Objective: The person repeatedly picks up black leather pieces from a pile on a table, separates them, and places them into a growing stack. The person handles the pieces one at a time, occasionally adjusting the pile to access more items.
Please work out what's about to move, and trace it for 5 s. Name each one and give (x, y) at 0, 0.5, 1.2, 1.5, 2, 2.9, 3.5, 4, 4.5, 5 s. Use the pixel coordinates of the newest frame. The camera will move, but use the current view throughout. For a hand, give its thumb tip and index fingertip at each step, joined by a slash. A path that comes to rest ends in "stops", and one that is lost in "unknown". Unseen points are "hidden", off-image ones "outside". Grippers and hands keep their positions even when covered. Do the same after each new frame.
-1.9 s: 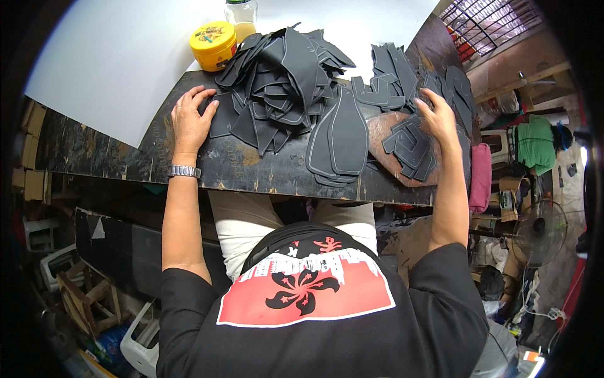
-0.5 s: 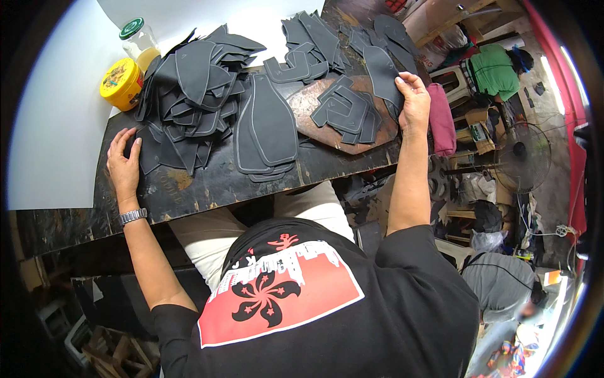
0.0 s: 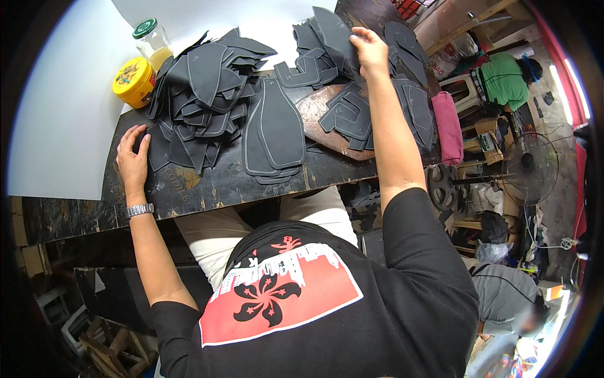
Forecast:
black curved leather panel: (336, 40) (323, 46) (323, 46) (323, 46) (323, 46) (323, 46) (323, 46) hidden hidden hidden
black U-shaped leather piece: (299, 77) (286, 76) (316, 72) (316, 72) (304, 62) (317, 73) hidden hidden hidden hidden
black curved leather panel: (206, 71) (206, 71) (206, 71) (206, 71) (206, 71) (206, 71) (206, 72) (265, 50) (309, 42) (309, 42)
right hand: (346, 36)/(350, 28) (286, 83)/(283, 70) (336, 102)/(351, 79) (336, 102)/(347, 82) (308, 76)/(310, 72) (345, 105)/(353, 79) (220, 49)/(230, 43) (291, 35)/(292, 28) (340, 35)/(344, 24) (225, 51)/(219, 34)

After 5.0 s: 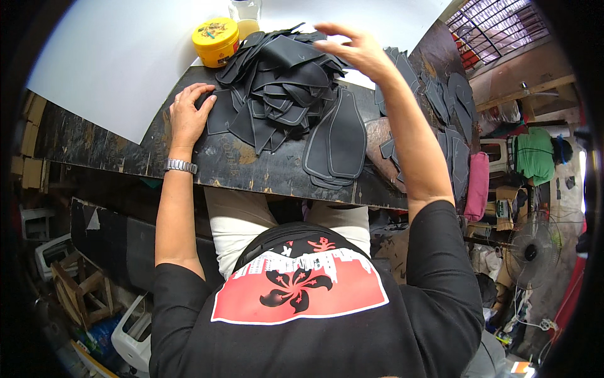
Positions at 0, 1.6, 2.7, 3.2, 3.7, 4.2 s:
black curved leather panel: (291, 52) (288, 75) (398, 78) stops
black wide leather panel: hidden hidden (317, 58) (310, 55) (317, 74) (322, 137)
right hand: (321, 50)/(317, 31) (300, 78)/(314, 74) (336, 82)/(339, 66) (314, 63)/(316, 55) (330, 100)/(329, 91) (340, 129)/(341, 110)

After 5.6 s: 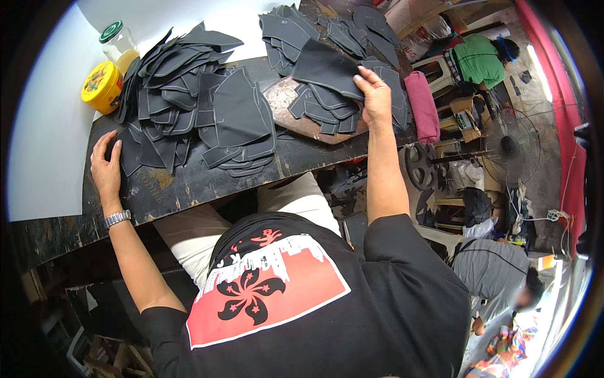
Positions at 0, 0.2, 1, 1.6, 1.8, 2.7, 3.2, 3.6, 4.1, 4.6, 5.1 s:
black wide leather panel: (326, 68) (382, 66) (378, 92) (378, 92) hidden hidden hidden hidden hidden hidden hidden
black wide leather panel: (238, 106) (238, 106) (239, 103) (387, 66) (381, 87) stops
black U-shaped leather piece: hidden hidden hidden (230, 89) (230, 89) (226, 89) (313, 91) (331, 106) stops
black U-shaped leather piece: (222, 154) (222, 154) (222, 154) (222, 154) (222, 154) (215, 137) (223, 131) (333, 70) (310, 87) (316, 86) (316, 86)
black wide leather panel: (206, 94) (206, 94) (206, 94) (206, 94) (206, 94) (206, 94) (206, 94) (206, 94) (206, 94) (224, 113) (256, 132)
left hand: (117, 142)/(113, 132) (117, 142)/(113, 131) (120, 140)/(115, 131) (117, 142)/(112, 131) (117, 143)/(112, 132) (220, 164)/(213, 144) (220, 156)/(220, 143) (312, 84)/(321, 75) (226, 141)/(218, 118) (215, 134)/(213, 122) (229, 150)/(219, 111)
right hand: (356, 77)/(359, 66) (399, 82)/(404, 76) (250, 125)/(241, 112) (415, 80)/(409, 70) (400, 109)/(390, 103) (240, 116)/(230, 98) (325, 91)/(319, 80) (358, 82)/(353, 74) (320, 105)/(325, 85) (322, 106)/(331, 85) (266, 127)/(256, 107)

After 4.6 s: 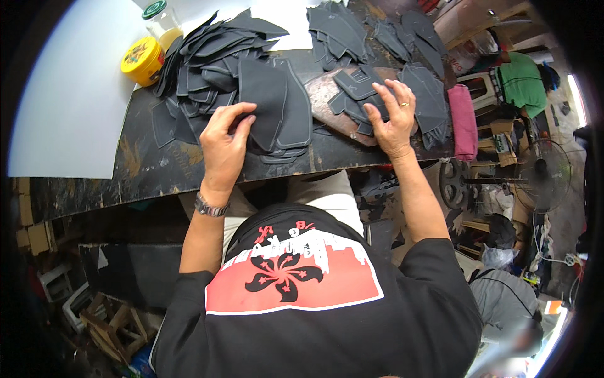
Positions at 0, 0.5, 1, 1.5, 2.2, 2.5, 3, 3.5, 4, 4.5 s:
black wide leather panel: (262, 99) (292, 121) (427, 86) (417, 96) stops
black wide leather panel: (264, 28) (264, 28) (264, 28) (264, 28) (264, 28) (257, 26) (275, 30) (276, 30) (290, 32) (401, 54)
left hand: (252, 119)/(251, 106) (264, 137)/(258, 97) (179, 135)/(170, 115) (246, 159)/(244, 138) (218, 138)/(214, 126) (204, 130)/(196, 117) (209, 130)/(202, 118) (210, 129)/(203, 117) (210, 130)/(203, 120) (196, 135)/(194, 125)
right hand: (363, 106)/(374, 86) (303, 119)/(297, 98) (436, 98)/(443, 81) (307, 136)/(286, 122) (259, 62)/(256, 51) (246, 25)/(260, 9) (268, 30)/(269, 20) (270, 28)/(271, 19) (319, 42)/(321, 33) (416, 72)/(417, 64)

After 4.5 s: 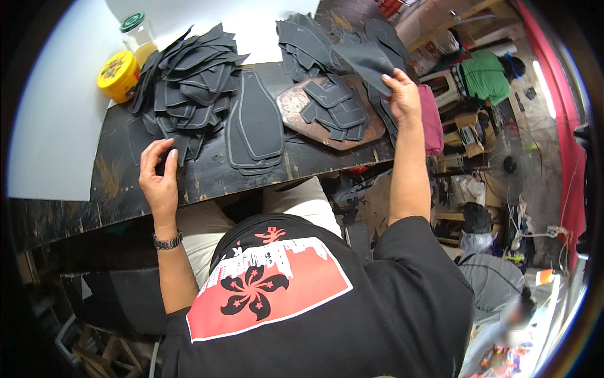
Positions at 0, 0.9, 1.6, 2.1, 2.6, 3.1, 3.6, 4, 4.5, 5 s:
black wide leather panel: (366, 61) (380, 97) stops
black leather shoe tongue: hidden (186, 58) (242, 107) (253, 109) (260, 89) (269, 59) (248, 134) stops
black angled leather strip: hidden hidden hidden hidden hidden hidden hidden (181, 63) (243, 85) (272, 113)
dark suede-backed leather panel: hidden hidden hidden hidden hidden hidden hidden hidden (195, 75) (241, 97)
left hand: (173, 152)/(170, 141) (142, 156)/(135, 147) stops
right hand: (381, 77)/(382, 70) (209, 60)/(202, 50) (286, 121)/(273, 115) (267, 116)/(279, 92) (271, 70)/(278, 70) (305, 51)/(312, 42) (253, 92)/(250, 79) (187, 65)/(165, 60) (267, 103)/(240, 103) (268, 100)/(278, 80)

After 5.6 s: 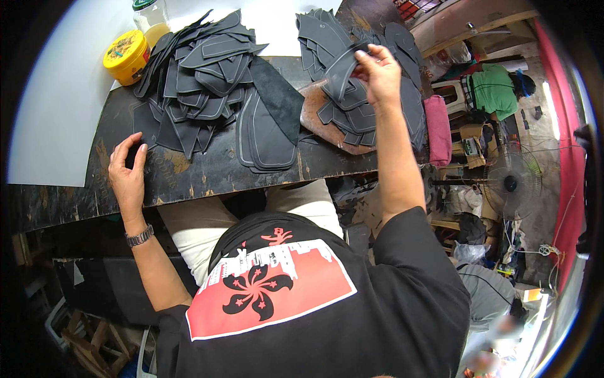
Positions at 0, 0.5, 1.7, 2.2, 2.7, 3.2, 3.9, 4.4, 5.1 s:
black angled leather strip: (342, 70) (317, 38) hidden hidden hidden hidden hidden hidden hidden
dark suede-backed leather panel: (278, 96) (278, 96) (307, 46) (318, 36) stops
black U-shaped leather piece: hidden hidden hidden (190, 30) (169, 38) (346, 107) stops
bunch of black leather panels: hidden hidden hidden hidden hidden (169, 53) (169, 53) (162, 60) (210, 70)
left hand: (143, 146)/(138, 135) (142, 146)/(138, 135) (144, 145)/(140, 134) (147, 143)/(143, 135) (142, 142)/(139, 132) (144, 144)/(139, 132) (149, 145)/(145, 135) (148, 142)/(143, 133) (181, 121)/(170, 104)
right hand: (358, 52)/(364, 47) (323, 50)/(326, 38) (308, 44)/(310, 40) (226, 22)/(223, 11) (151, 30)/(159, 24) (354, 95)/(351, 88) (206, 29)/(193, 18) (182, 43)/(167, 41) (255, 103)/(232, 98)

